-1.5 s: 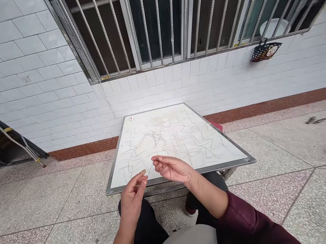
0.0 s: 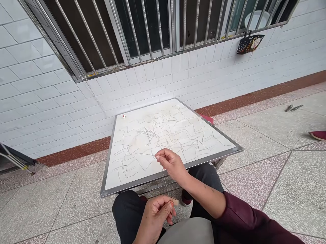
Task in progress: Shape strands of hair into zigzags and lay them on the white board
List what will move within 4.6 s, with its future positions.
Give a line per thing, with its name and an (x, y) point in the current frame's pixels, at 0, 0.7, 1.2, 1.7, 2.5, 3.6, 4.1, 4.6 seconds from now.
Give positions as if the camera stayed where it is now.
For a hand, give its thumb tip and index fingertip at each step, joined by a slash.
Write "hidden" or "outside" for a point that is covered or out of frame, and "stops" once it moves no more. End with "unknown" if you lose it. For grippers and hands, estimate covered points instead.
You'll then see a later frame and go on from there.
thin dark hair strand: (166, 182) (145, 171) (152, 171) (153, 170) (151, 171) (149, 174) stops
left hand: (175, 201)/(178, 211) (138, 185)/(137, 178) (147, 175)/(150, 169) (150, 172)/(153, 172) (148, 172)/(151, 171) (147, 173)/(150, 182) (145, 172)/(149, 180) (143, 171)/(147, 177)
right hand: (157, 157)/(157, 159) (158, 161)/(156, 164) (157, 169)/(154, 172) (157, 168)/(156, 173) (155, 172)/(153, 173) (154, 175)/(150, 176) (152, 180)/(147, 179) (152, 179)/(148, 181)

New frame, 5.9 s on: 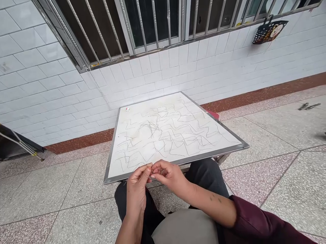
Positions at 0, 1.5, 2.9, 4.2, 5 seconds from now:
left hand: (150, 168)/(152, 166) (140, 169)/(139, 165) (146, 170)/(144, 165) (151, 173)/(150, 166) (154, 174)/(154, 167)
right hand: (153, 175)/(152, 172) (152, 179)/(149, 177) (152, 180)/(152, 180) (155, 179)/(153, 183) (155, 176)/(156, 181)

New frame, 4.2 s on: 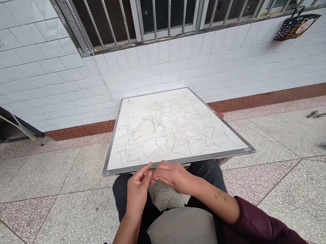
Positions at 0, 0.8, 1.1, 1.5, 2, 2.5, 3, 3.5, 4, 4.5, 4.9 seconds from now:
thin dark hair strand: (152, 176) (155, 174) (153, 170) (155, 172) (157, 171) (158, 171) (158, 172) (160, 167) (160, 178) (149, 172) (151, 172)
left hand: (153, 171)/(151, 163) (157, 172)/(156, 164) (153, 169)/(152, 161) (153, 168)/(150, 161) (157, 171)/(153, 160) (158, 172)/(153, 159) (157, 173)/(153, 160) (156, 173)/(155, 165) (167, 179)/(169, 184) (137, 172)/(139, 165) (141, 173)/(142, 166)
right hand: (157, 178)/(154, 182) (158, 175)/(159, 180) (158, 175)/(158, 172) (157, 171)/(156, 172) (158, 170)/(159, 173) (159, 169)/(161, 174) (161, 167)/(160, 175) (168, 163)/(172, 149) (157, 174)/(157, 175) (159, 170)/(159, 172) (159, 170)/(156, 169)

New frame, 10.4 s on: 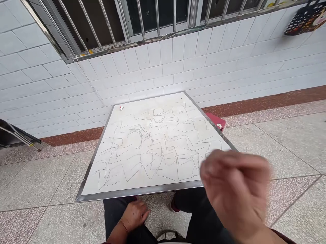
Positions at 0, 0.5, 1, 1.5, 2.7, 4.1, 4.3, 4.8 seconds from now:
thin dark hair strand: hidden hidden hidden (150, 133) (134, 184) (135, 193) (134, 194) (131, 190)
left hand: (150, 209)/(147, 215) (134, 184)/(140, 184) (132, 187)/(139, 187) (133, 186)/(139, 188) (127, 194)/(133, 183) (125, 203)/(134, 194) (122, 203)/(131, 196) (111, 203)/(115, 188)

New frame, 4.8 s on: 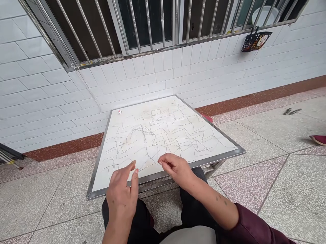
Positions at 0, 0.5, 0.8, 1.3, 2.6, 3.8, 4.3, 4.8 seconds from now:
thin dark hair strand: (149, 165) (154, 167) (155, 166) (153, 166) (151, 171) (147, 176) (148, 174) (147, 179)
left hand: (137, 172)/(138, 163) (151, 171)/(154, 167) (152, 169)/(155, 169) (150, 168)/(154, 170) (147, 169)/(152, 172) (141, 170)/(146, 172) (135, 171)/(136, 167) (143, 171)/(145, 170)
right hand: (162, 162)/(159, 164) (159, 167)/(156, 167) (159, 166)/(158, 168) (156, 166)/(155, 165) (156, 172)/(153, 176) (152, 182)/(149, 180) (157, 169)/(157, 168) (149, 187)/(146, 180)

